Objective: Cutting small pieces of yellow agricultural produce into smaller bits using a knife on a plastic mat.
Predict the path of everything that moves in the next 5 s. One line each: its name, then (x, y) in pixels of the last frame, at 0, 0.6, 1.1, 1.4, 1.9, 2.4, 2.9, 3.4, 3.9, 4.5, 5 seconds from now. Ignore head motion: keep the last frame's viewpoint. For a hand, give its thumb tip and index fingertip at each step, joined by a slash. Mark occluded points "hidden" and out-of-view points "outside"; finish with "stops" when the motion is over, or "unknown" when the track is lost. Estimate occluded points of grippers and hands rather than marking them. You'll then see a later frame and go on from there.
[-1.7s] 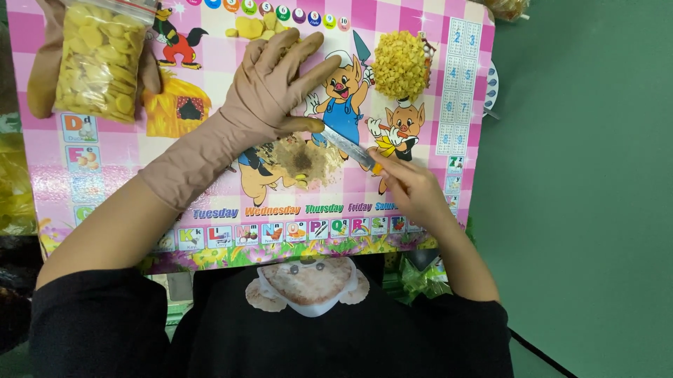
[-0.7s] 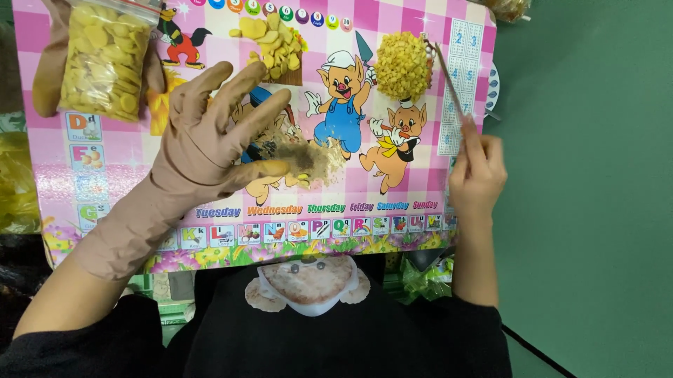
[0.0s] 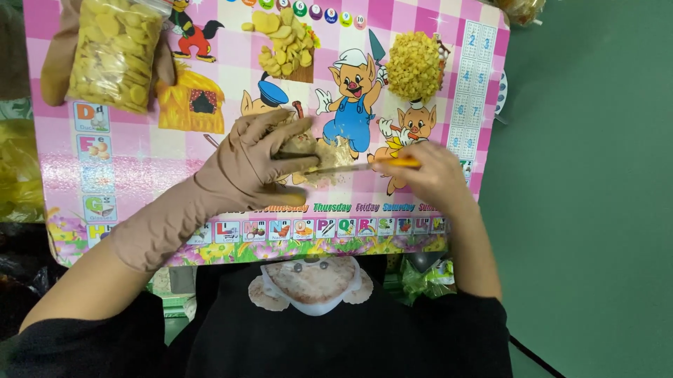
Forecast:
knife with yellow-orange handle: (363, 166) (365, 174) (346, 195) (345, 195) (348, 193) (351, 194) (350, 194) (352, 191) (352, 198) stops
left hand: (306, 204)/(317, 161) (301, 196)/(311, 142) (310, 201)/(315, 131) (311, 202)/(316, 130) (316, 212)/(313, 134) (324, 210)/(321, 128) (324, 208)/(321, 128) (322, 211)/(319, 130) (320, 212)/(321, 141) (316, 203)/(315, 145) (315, 204)/(315, 144)
right hand: (395, 161)/(376, 167) (385, 179)/(383, 170) (365, 222)/(357, 204) (365, 223)/(357, 204) (360, 217)/(348, 193) (367, 219)/(360, 201) (366, 219)/(357, 203) (367, 215)/(359, 194) (371, 223)/(361, 208) (365, 224)/(355, 208) (362, 227)/(350, 210)

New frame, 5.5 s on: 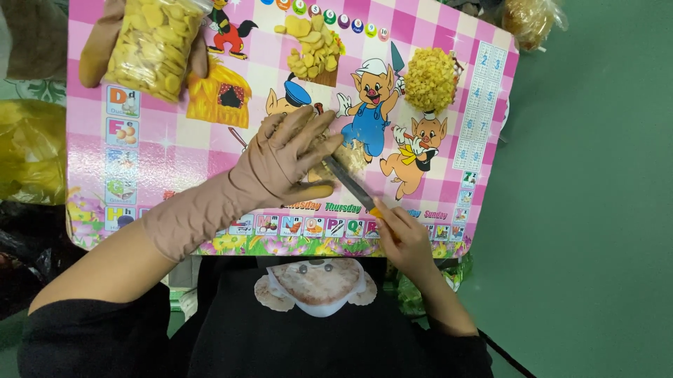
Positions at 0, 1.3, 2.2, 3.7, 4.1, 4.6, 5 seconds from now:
knife with yellow-orange handle: (365, 200) (371, 196) (461, 143) (474, 124) (428, 168) (368, 179) (385, 179)
left hand: (336, 191)/(345, 135) (340, 185)/(366, 125) (463, 99)/(488, 58) (437, 111)/(455, 65) (382, 134)/(399, 49) (338, 164)/(354, 79) (330, 173)/(347, 68)
right hand: (380, 222)/(374, 201) (384, 215)/(375, 194) (466, 171)/(471, 148) (476, 156)/(484, 137) (439, 187)/(439, 194) (388, 197)/(383, 178) (405, 196)/(401, 178)

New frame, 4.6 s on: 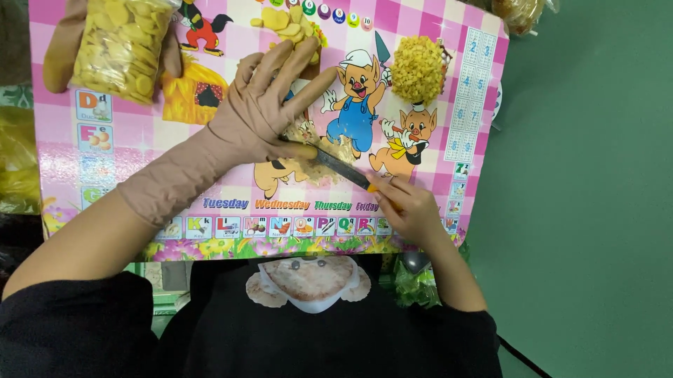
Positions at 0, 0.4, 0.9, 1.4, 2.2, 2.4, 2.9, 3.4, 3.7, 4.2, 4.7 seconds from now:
knife with yellow-orange handle: (355, 176) (374, 175) (457, 121) (454, 115) (468, 120) (409, 147) (393, 165) stops
left hand: (323, 162)/(333, 73) (312, 173)/(324, 62) (308, 174)/(311, 73) (306, 170)/(308, 71) (304, 163)/(306, 70) (305, 139)/(307, 74) (349, 69)/(371, 30) outside (378, 41)/outside (378, 34)/outside (374, 89)/outside
right hand: (377, 193)/(371, 174) (394, 192)/(389, 173) (463, 148)/(468, 128) (463, 150)/(459, 129) (461, 158)/(474, 134) (428, 168)/(424, 147) (309, 196)/(313, 186) (254, 214)/(271, 208) (306, 164)/(310, 171) (293, 173)/(293, 172) (333, 156)/(338, 161)

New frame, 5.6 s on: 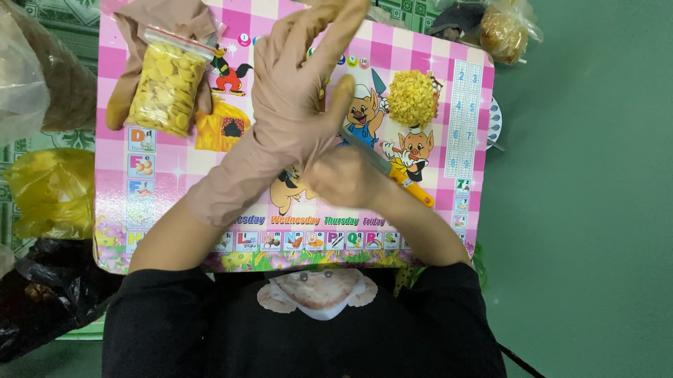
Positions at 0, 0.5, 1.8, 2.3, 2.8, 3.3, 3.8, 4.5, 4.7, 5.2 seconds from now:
knife with yellow-orange handle: (389, 168) (389, 168) (388, 163) (392, 162) (405, 165) (408, 166) (396, 159) (389, 149) (388, 148) (394, 133)
left hand: (347, 80)/(359, 5) (276, 75)/(266, 56) (297, 83)/(289, 74) (291, 60)/(280, 69) (422, 80)/(414, 77) (423, 82)/(419, 78) (316, 137)/(309, 118) (332, 170)/(323, 164) (327, 163)/(323, 159) (316, 172)/(329, 162)
right hand: (307, 175)/(317, 183) (402, 160)/(406, 163) (396, 172)/(404, 164) (396, 173)/(406, 165) (395, 179)/(402, 163) (396, 178)/(403, 164) (397, 178)/(404, 167) (404, 168)/(410, 159) (405, 165)/(410, 157) (412, 159)/(421, 147)

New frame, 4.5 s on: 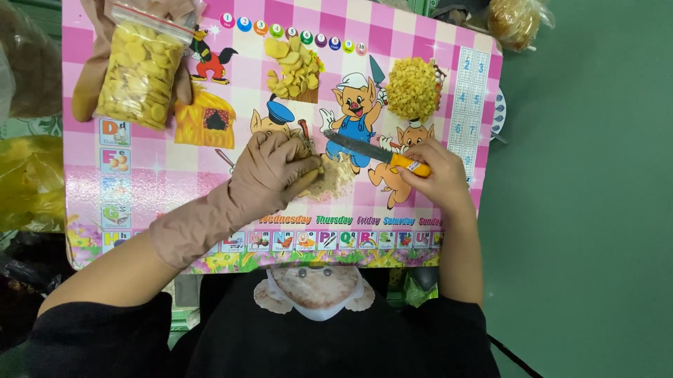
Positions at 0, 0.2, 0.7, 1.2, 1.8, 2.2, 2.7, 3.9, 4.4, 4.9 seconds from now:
knife with yellow-orange handle: (381, 154) (380, 153) (389, 139) (359, 184) (357, 177) (357, 175) (356, 173) (358, 177) (357, 174) (358, 168)
small yellow produce piece: hidden (319, 170) (312, 171) (309, 174) (307, 170) stops
left hand: (320, 171)/(311, 165) (315, 164)/(311, 159) (303, 174)/(318, 164) (321, 163)/(312, 132) (300, 165)/(315, 143) (302, 158)/(318, 135) (305, 156)/(317, 135) (309, 158)/(324, 133) (307, 160)/(321, 139) (322, 166)/(304, 158)
right hand: (399, 168)/(406, 158) (400, 165)/(406, 156) (408, 158)/(418, 145) (373, 181)/(371, 177) (368, 181)/(376, 170) (364, 180)/(376, 172) (366, 180)/(376, 173) (363, 184)/(375, 178) (363, 179)/(373, 171) (366, 173)/(378, 169)

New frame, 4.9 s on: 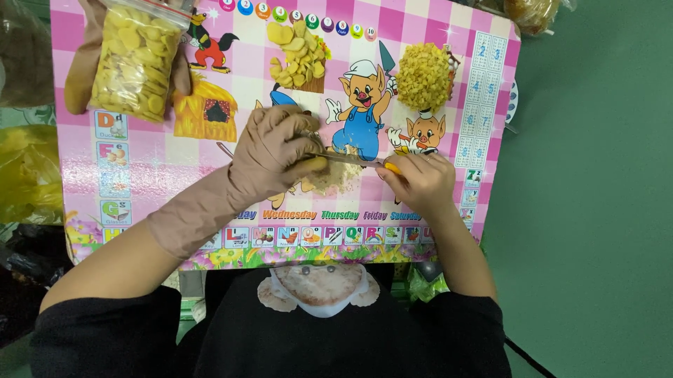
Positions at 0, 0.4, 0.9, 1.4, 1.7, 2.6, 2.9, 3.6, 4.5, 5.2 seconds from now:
knife with yellow-orange handle: (367, 162) (379, 157) (378, 146) (367, 161) (382, 150) (366, 162) (365, 161) (366, 164) (371, 160) (371, 156)
left hand: (332, 161)/(313, 152) (317, 146)/(308, 149) (289, 141)/(306, 133) (298, 159)/(316, 118) (299, 158)/(315, 131) (310, 143)/(316, 117) (306, 146)/(316, 117) (311, 141)/(317, 113) (314, 161)/(321, 147) (304, 161)/(325, 141)
right hand: (376, 167)/(388, 163) (390, 162)/(402, 158) (392, 160)/(399, 151) (380, 165)/(390, 159) (394, 157)/(406, 151) (374, 169)/(383, 160) (375, 170)/(382, 161) (374, 171)/(381, 163) (377, 167)/(386, 160) (388, 163)/(374, 157)

